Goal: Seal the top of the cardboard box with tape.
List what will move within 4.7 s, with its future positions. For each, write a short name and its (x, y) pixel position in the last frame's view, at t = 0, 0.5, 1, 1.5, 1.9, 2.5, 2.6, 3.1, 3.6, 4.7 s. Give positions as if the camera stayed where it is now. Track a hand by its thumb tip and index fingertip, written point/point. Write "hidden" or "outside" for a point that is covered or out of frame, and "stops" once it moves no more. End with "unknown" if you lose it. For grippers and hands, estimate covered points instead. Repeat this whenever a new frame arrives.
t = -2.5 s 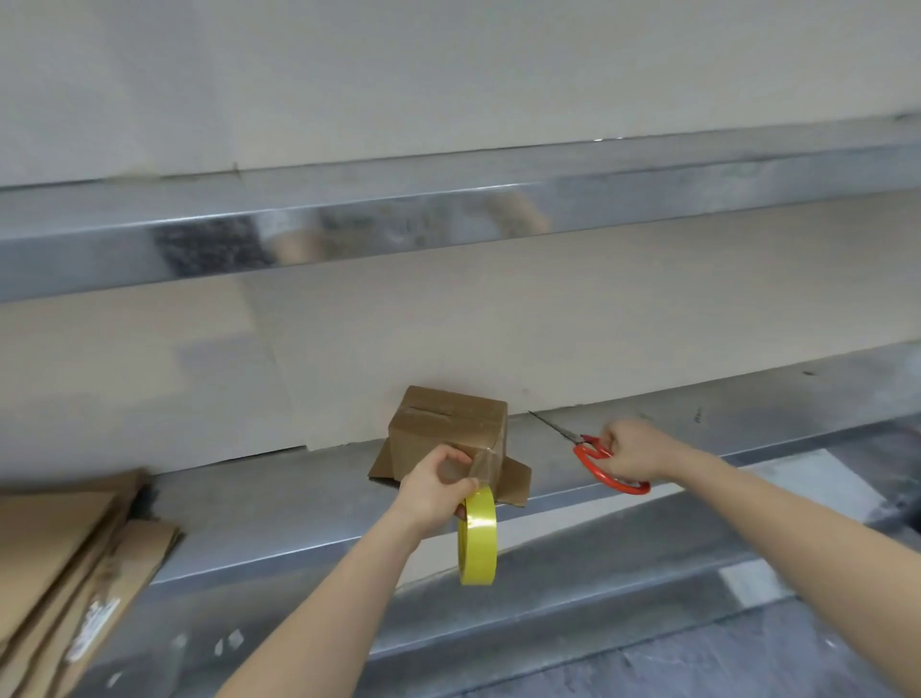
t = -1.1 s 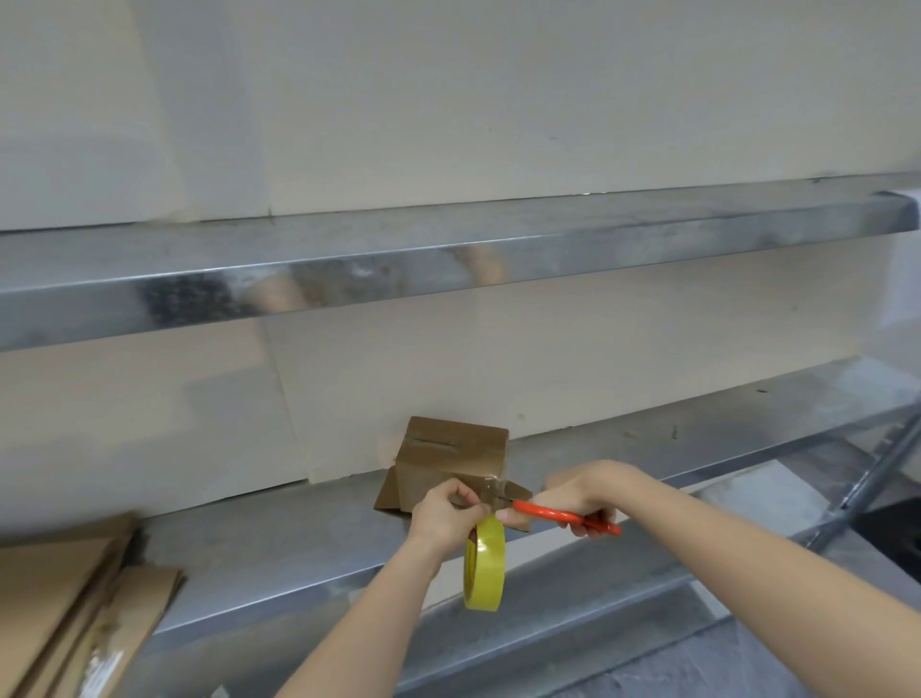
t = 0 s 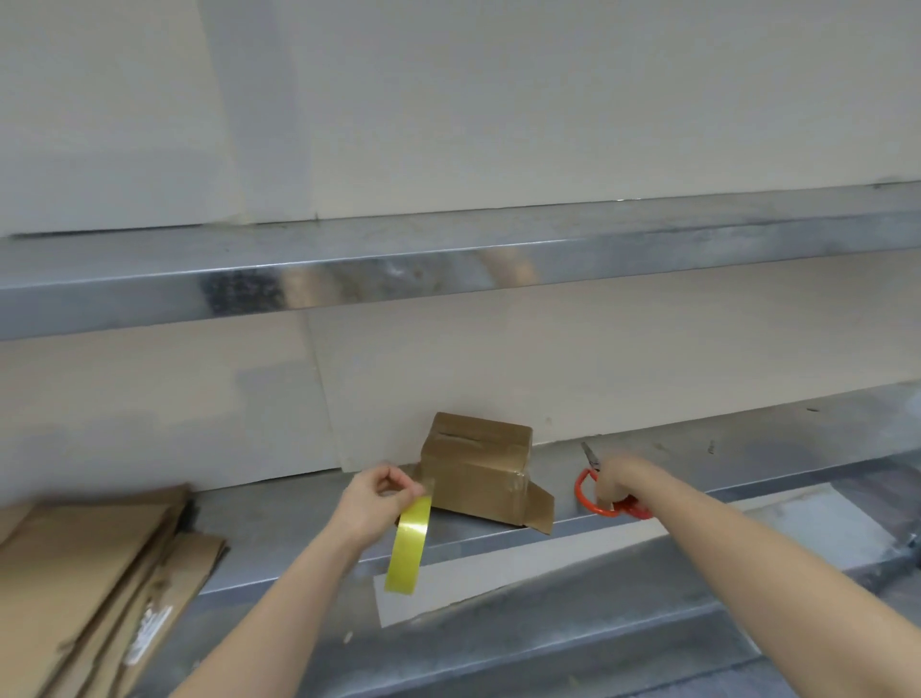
yellow tape roll: (409, 544) (400, 508) (400, 484) (400, 486) (390, 489) (390, 494) (387, 495) (383, 488) (396, 459) (420, 547)
left hand: (423, 491)/(411, 494) (402, 457)/(394, 462) (407, 436)/(399, 439) (410, 435)/(404, 436) (406, 442)/(398, 442) (407, 447)/(396, 448) (404, 449)/(393, 449) (392, 439)/(378, 442) (385, 413)/(374, 416) (405, 406)/(399, 406)
right hand: (612, 500)/(619, 502) (593, 488)/(605, 486) (552, 428)/(544, 426) (499, 478)/(516, 455) (533, 464)/(528, 446) (565, 459)/(538, 434) (563, 465)/(542, 437) (502, 442)/(545, 430) (383, 477)/(403, 475) (413, 466)/(450, 517)

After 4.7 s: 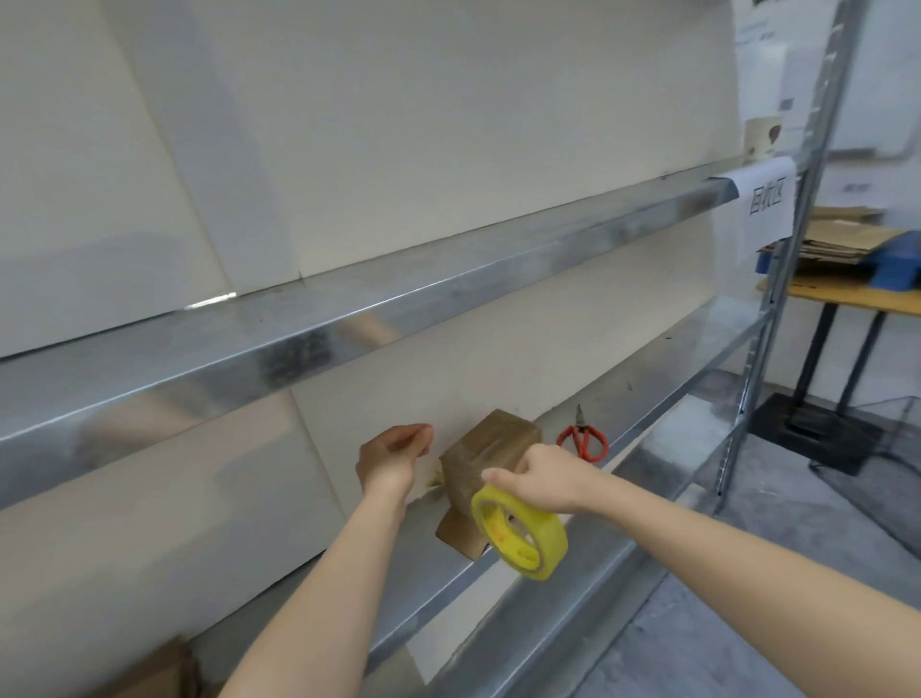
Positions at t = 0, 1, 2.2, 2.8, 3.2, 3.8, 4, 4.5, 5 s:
small brown cardboard box with white label: (486, 463) (486, 463) (486, 463) (486, 463) (504, 459) (506, 460) (508, 460) (517, 461) (517, 460)
yellow tape roll: (520, 531) (546, 523) (548, 518) (563, 509) (569, 516) (568, 515) (576, 518) (585, 516) (588, 523)
left hand: (429, 429)/(429, 430) (430, 433)/(425, 441) (444, 455)/(446, 455) (435, 438)/(439, 438) (460, 466)/(467, 452) (479, 472)/(463, 469) (487, 463)/(468, 464) (488, 480)/(496, 453) (516, 481)/(487, 475)
right hand: (479, 469)/(532, 494) (497, 475)/(544, 498) (504, 486)/(548, 502) (516, 479)/(559, 491) (521, 485)/(566, 498) (520, 482)/(567, 499) (526, 484)/(574, 501) (537, 483)/(584, 498) (541, 488)/(591, 505)

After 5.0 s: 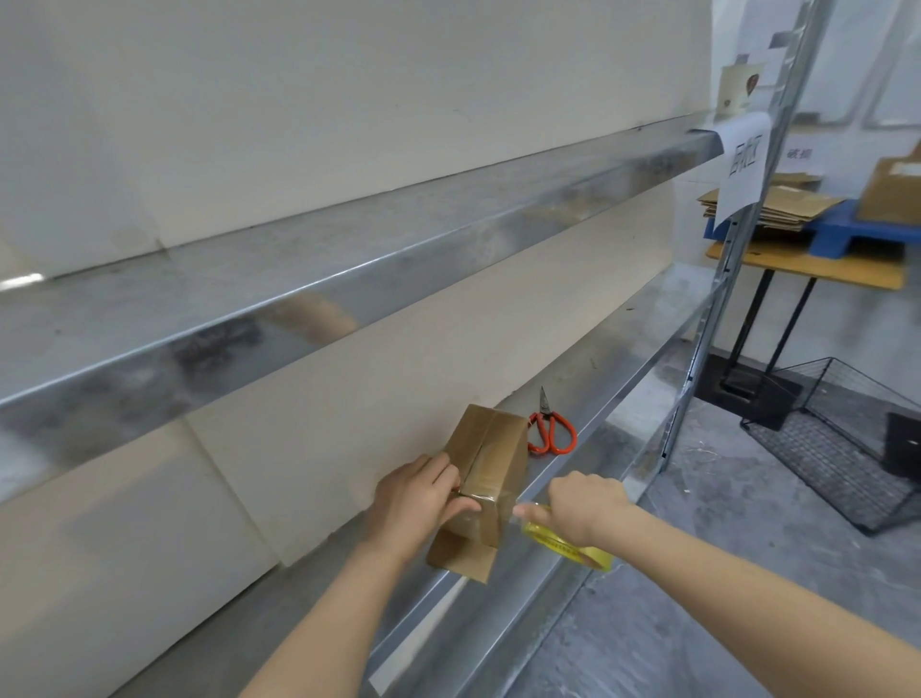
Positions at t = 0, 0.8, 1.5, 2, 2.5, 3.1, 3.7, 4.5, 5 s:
small brown cardboard box with white label: (482, 475) (479, 474) (478, 486) (479, 491) (478, 492) (489, 477) (469, 462) stops
yellow tape roll: (566, 543) (573, 537) (576, 533) (589, 527) (579, 527) (579, 525) (545, 523) (549, 516) (553, 513)
left hand: (481, 498)/(445, 489) (486, 528)/(452, 491) (513, 415)/(499, 395) (512, 420)/(506, 409) (516, 417)/(516, 413) (470, 478)/(458, 459) (432, 463)/(425, 455) (443, 483)/(419, 460) (469, 454)/(427, 460)
right hand: (510, 502)/(568, 520) (517, 496)/(577, 515) (522, 497)/(581, 513) (532, 495)/(595, 504) (526, 494)/(586, 506) (525, 483)/(581, 501) (501, 483)/(555, 509) (502, 481)/(557, 500) (511, 475)/(558, 499)

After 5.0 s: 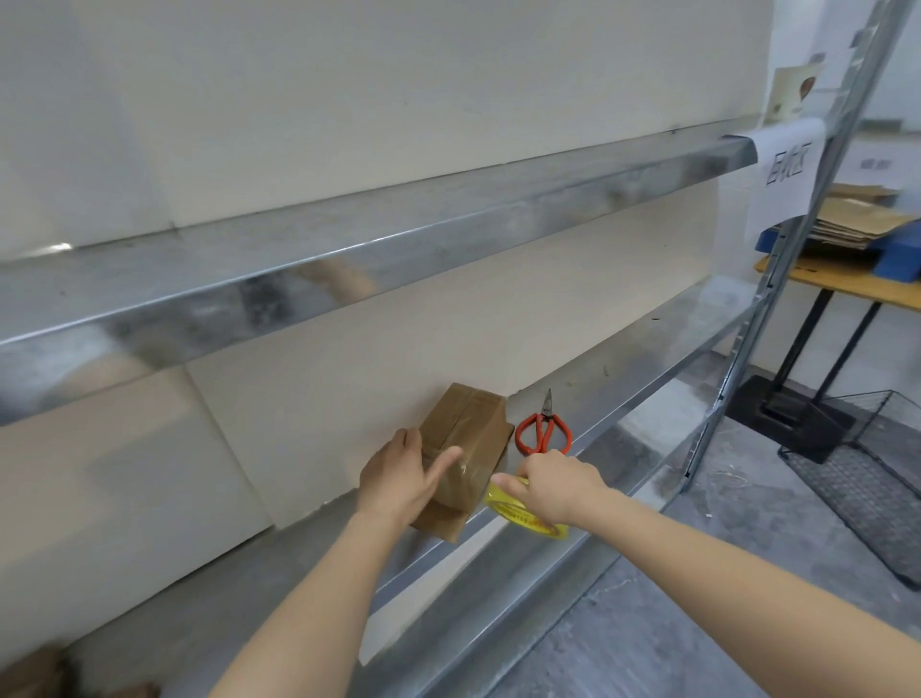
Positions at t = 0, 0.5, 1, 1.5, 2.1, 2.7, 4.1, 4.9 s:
small brown cardboard box with white label: (463, 452) (463, 450) (457, 432) stops
yellow tape roll: (527, 511) (528, 508) (510, 494) (536, 503) (534, 501) (532, 503) (544, 511) (542, 505)
red-handled scissors: (544, 429) (544, 429) (544, 429) (544, 429) (542, 430) (563, 420) (525, 410) (534, 456)
left hand: (454, 444)/(416, 447) (433, 432)/(419, 430) (398, 451)/(392, 450) (487, 473)/(470, 466) (488, 470)/(465, 470) (488, 469)/(460, 481) (499, 465)/(473, 474) (481, 507)/(479, 495)
right hand: (490, 469)/(535, 499) (485, 474)/(537, 493) (474, 462)/(509, 472) (501, 478)/(515, 495) (529, 430)/(539, 423) (552, 419)/(585, 411) (521, 435)/(525, 395) (515, 481)/(550, 444)

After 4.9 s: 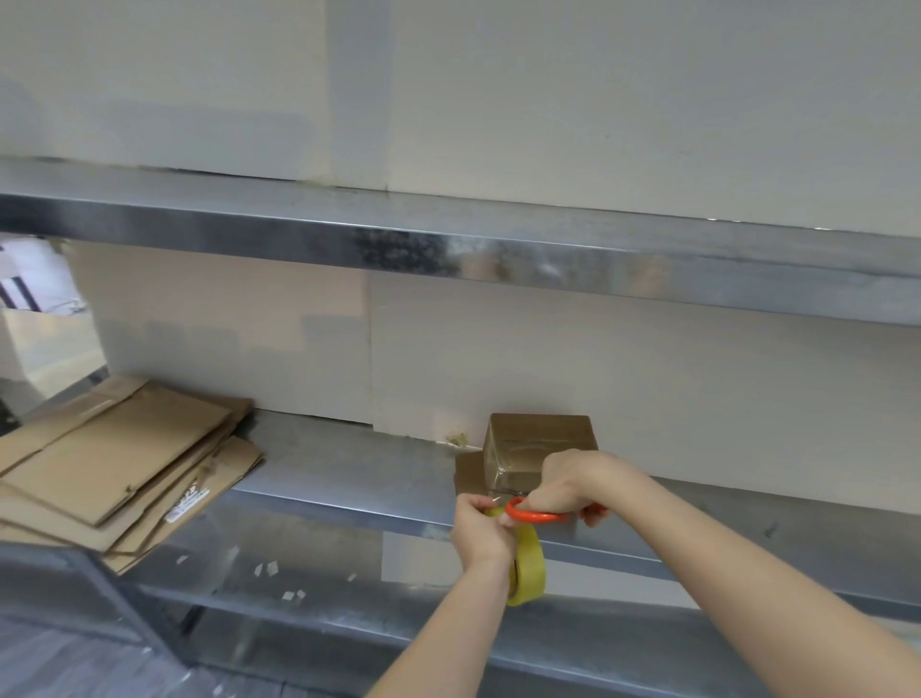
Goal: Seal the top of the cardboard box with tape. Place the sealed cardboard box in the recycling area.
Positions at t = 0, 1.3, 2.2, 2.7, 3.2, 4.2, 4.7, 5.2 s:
small brown cardboard box with white label: (535, 452) (535, 452) (547, 463) (547, 462) (552, 456) (531, 471) (526, 476) (565, 452)
yellow tape roll: (524, 560) (441, 471) (416, 447) stops
red-handled scissors: (538, 508) (561, 472) (621, 516) (656, 515) (652, 524) stops
left hand: (487, 522)/(492, 510) (424, 440)/(434, 430) (517, 463)/(514, 453) (505, 463)/(504, 461) (538, 450)/(507, 445) (512, 474)/(492, 452) (458, 437)/(463, 430) (487, 418)/(468, 371)
right hand: (505, 513)/(562, 511) (538, 486)/(568, 458) (609, 520)/(630, 500) (657, 511)/(676, 512) (603, 423)/(615, 432) (560, 462)/(584, 460) (567, 442)/(567, 435) (589, 445)/(602, 423)

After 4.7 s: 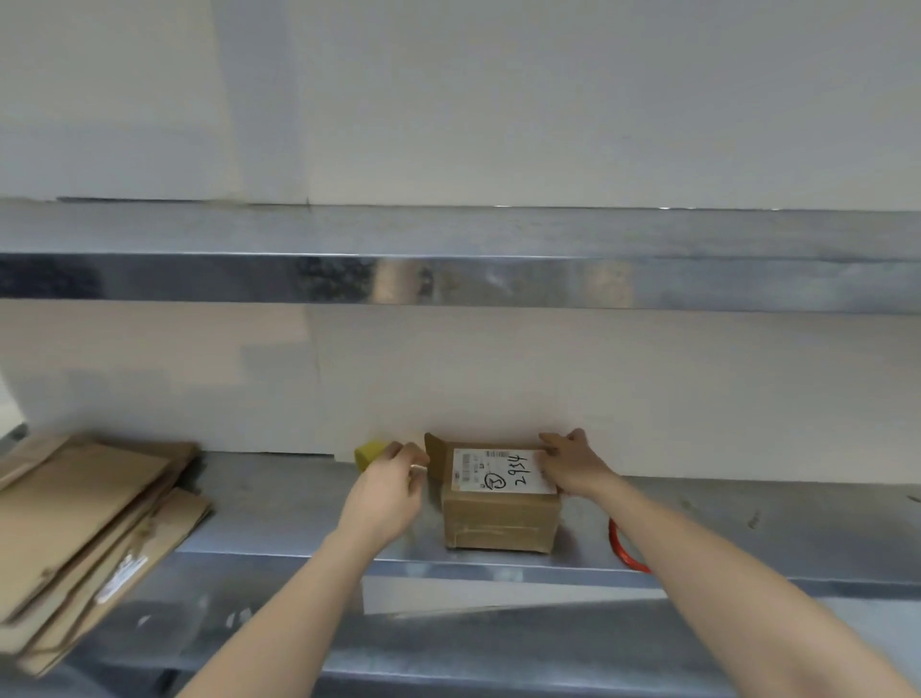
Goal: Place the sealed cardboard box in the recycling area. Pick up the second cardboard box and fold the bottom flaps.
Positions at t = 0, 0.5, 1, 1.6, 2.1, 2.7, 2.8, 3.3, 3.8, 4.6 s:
small brown cardboard box with white label: (499, 498) (535, 480) (853, 530) outside outside outside outside hidden hidden hidden
left hand: (420, 466)/(426, 457) (448, 444)/(425, 392) (611, 446)/(582, 392) outside/(913, 405) outside outside outside (567, 540)/(514, 484) (99, 585)/(72, 549) outside
right hand: (540, 454)/(540, 445) (559, 463)/(572, 436) (848, 495)/(890, 477) outside outside outside outside (685, 518)/(632, 465) (280, 506)/(254, 461) (72, 491)/(86, 456)

